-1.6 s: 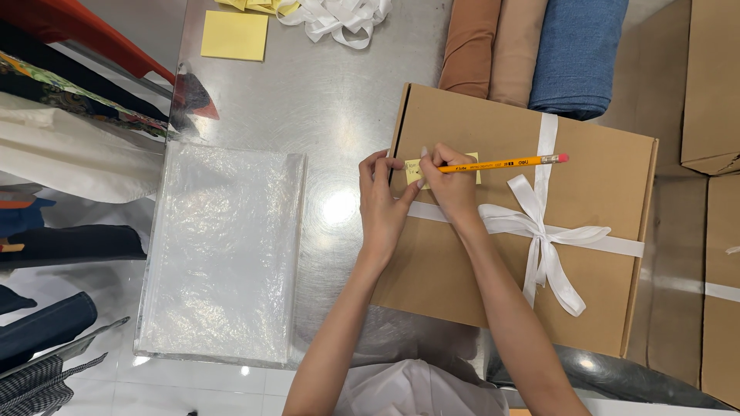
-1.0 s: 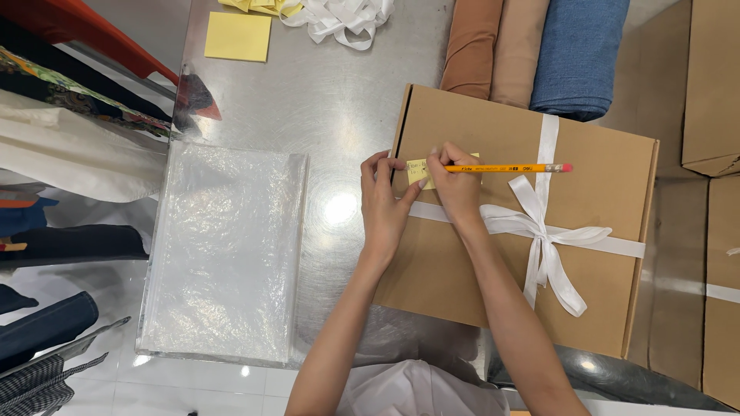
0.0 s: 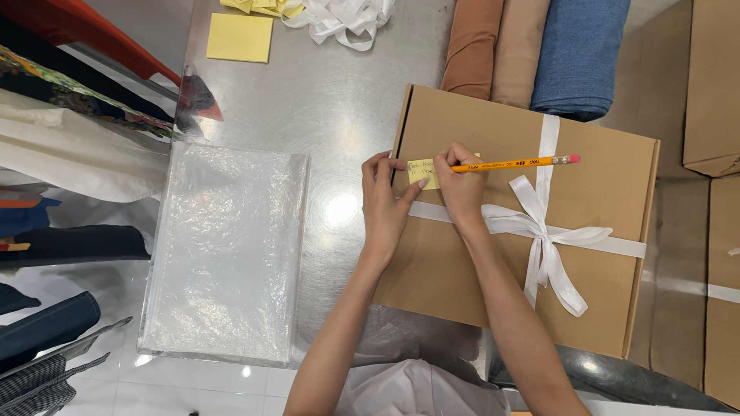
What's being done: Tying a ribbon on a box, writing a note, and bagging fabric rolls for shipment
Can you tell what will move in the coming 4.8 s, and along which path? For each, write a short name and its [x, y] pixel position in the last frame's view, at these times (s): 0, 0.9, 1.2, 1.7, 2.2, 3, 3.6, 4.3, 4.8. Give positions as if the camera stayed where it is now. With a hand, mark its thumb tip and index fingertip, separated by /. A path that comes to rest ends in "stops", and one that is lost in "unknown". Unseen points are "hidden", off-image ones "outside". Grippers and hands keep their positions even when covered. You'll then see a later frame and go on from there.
orange pencil with pink eraser: [505, 165] [513, 165] [515, 163] [516, 168] [533, 162] [527, 167] [532, 167] [547, 166] [541, 166]
right hand: [440, 157]/[450, 174] [446, 157]/[454, 173] [445, 161]/[456, 176] [451, 157]/[458, 173] [462, 154]/[469, 169] [459, 159]/[467, 174] [463, 159]/[470, 175] [475, 155]/[481, 169] [472, 154]/[479, 172]

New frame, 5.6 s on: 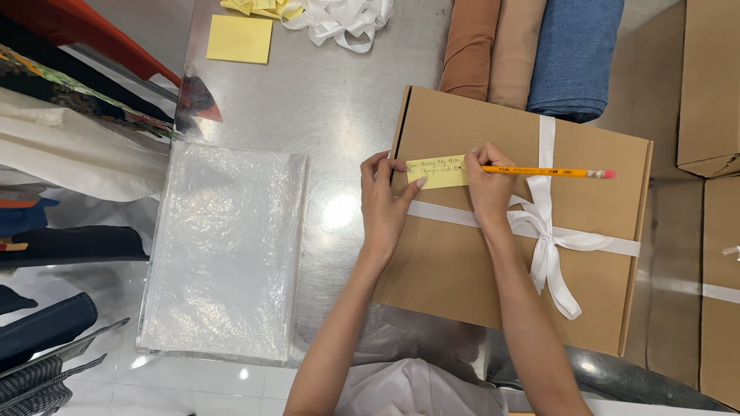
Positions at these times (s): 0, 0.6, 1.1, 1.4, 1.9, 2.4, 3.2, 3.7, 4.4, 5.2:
orange pencil with pink eraser: [539, 171] [546, 165] [488, 203] [435, 235] [279, 125] [267, 130] stops
yellow handwritten sticky note: [443, 171] [443, 171] [446, 176] [428, 186] [445, 172] [446, 186] [624, 215] [646, 209] [604, 213] [590, 217]
cardboard box with white ribbon bow: [515, 220] [515, 220] [515, 220] [515, 220] [515, 220] [515, 220] [506, 223] [489, 214] [486, 220] [493, 228]
left hand: [423, 180]/[403, 173] [424, 179]/[404, 171] [422, 180]/[417, 180] [445, 218]/[438, 230] [299, 119]/[306, 127] [281, 119]/[289, 129] [496, 188]/[485, 187] [557, 235]/[557, 219] [551, 255]/[552, 219] [540, 265]/[537, 219]
right hand: [473, 156]/[479, 173] [477, 157]/[483, 172] [468, 132]/[462, 131] [425, 155]/[430, 111] [453, 172]/[457, 150] [464, 177]/[470, 170] [630, 239]/[652, 220] [652, 225]/[666, 212] [619, 224]/[630, 208] [608, 221]/[612, 207]

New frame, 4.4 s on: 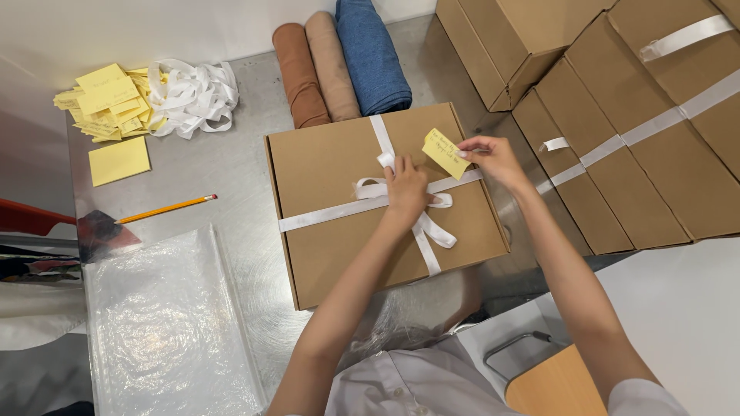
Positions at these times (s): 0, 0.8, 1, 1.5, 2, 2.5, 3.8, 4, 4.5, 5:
yellow handwritten sticky note: [445, 154] [440, 161] [444, 149] [447, 153] [455, 148] [444, 169] [446, 182] stops
left hand: [434, 201]/[419, 175] [428, 211]/[409, 180] stops
right hand: [457, 156]/[457, 142] [451, 157]/[447, 147] [454, 152]/[452, 141] [455, 155]/[454, 145] [464, 153]/[464, 145] [457, 163]/[452, 157] [459, 172]/[452, 169] [453, 180]/[447, 170] [453, 172]/[450, 169] [452, 172]/[452, 167]

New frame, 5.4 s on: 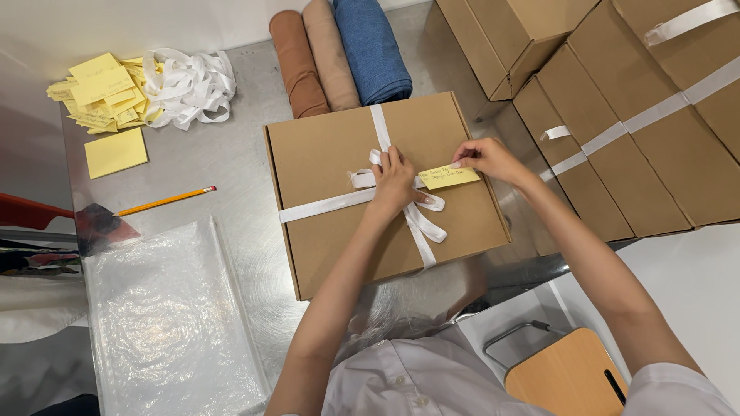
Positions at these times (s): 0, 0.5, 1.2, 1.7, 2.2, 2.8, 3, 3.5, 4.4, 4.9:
yellow handwritten sticky note: [449, 176] [452, 176] [449, 180] [450, 180] [450, 182] [452, 179] [453, 176] [450, 177] [721, 62] outside
cardboard box with white ribbon bow: [384, 194] [384, 194] [384, 194] [384, 194] [384, 194] [384, 194] [384, 194] [385, 187] [535, 26] outside
left hand: [426, 205]/[407, 171] [427, 206]/[408, 170] [445, 217]/[438, 195] [428, 198]/[424, 188] [439, 211]/[429, 192] [436, 205]/[431, 190] [397, 205]/[398, 191] [308, 230]/[277, 239] [304, 78]/[333, 73] outside
right hand: [452, 166]/[452, 161] [462, 168]/[463, 161] [471, 181]/[458, 172] [444, 209]/[434, 197] [456, 202]/[452, 190] [469, 194]/[461, 180] [490, 172]/[497, 161] [455, 182]/[473, 183] outside/[719, 81] outside

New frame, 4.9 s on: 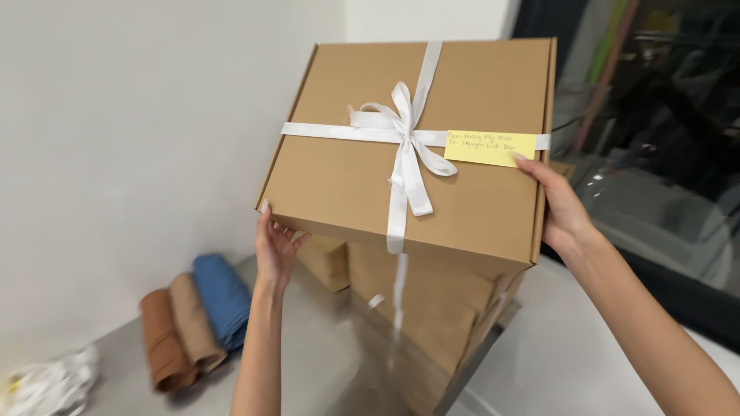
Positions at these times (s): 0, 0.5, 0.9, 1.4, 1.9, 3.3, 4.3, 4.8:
yellow handwritten sticky note: [489, 148] [558, 129] [543, 134] [531, 141] [533, 142] hidden hidden hidden
cardboard box with white ribbon bow: [410, 144] [485, 132] [481, 137] [470, 142] [476, 141] hidden hidden hidden
left hand: [263, 205]/[284, 201] [364, 128]/[350, 140] [364, 113]/[347, 133] [346, 127]/[344, 141] [353, 126]/[351, 137] outside outside outside
right hand: [511, 153]/[500, 164] [586, 146]/[567, 169] [575, 156]/[558, 173] [555, 198]/[559, 193] [562, 194]/[573, 181] outside outside outside

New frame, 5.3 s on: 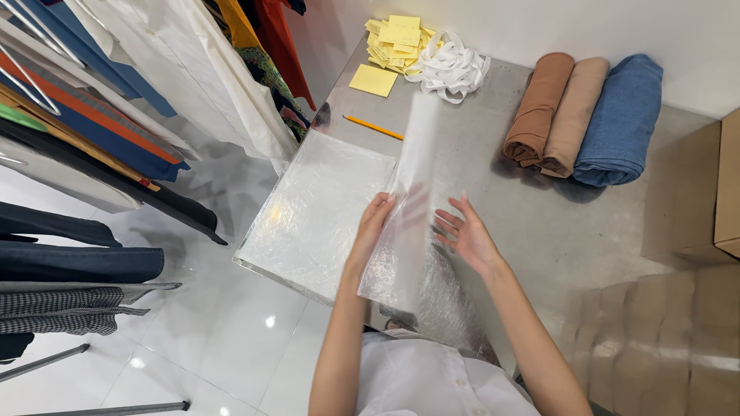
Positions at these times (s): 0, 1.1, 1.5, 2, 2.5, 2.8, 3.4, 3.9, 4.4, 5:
clear plastic bag: [405, 214] [435, 245] [437, 245] [383, 235] [375, 226] [382, 226] [387, 224] [395, 228] [392, 229] [415, 239]
left hand: [388, 199]/[393, 203] [462, 235]/[463, 240] [414, 213]/[423, 219] [375, 211]/[374, 207] [483, 202]/[475, 205] [475, 188]/[474, 196] [490, 307]/[481, 287] [496, 292]/[493, 287] [477, 260]/[469, 264] [358, 231]/[364, 249]
right hand: [463, 194]/[449, 201] [467, 242]/[479, 232] [492, 234]/[492, 230] [488, 229]/[483, 226] [489, 227]/[488, 219] [472, 277]/[471, 294] [494, 293]/[504, 301] [499, 285]/[507, 297] [478, 235]/[479, 243] [493, 156]/[485, 172]

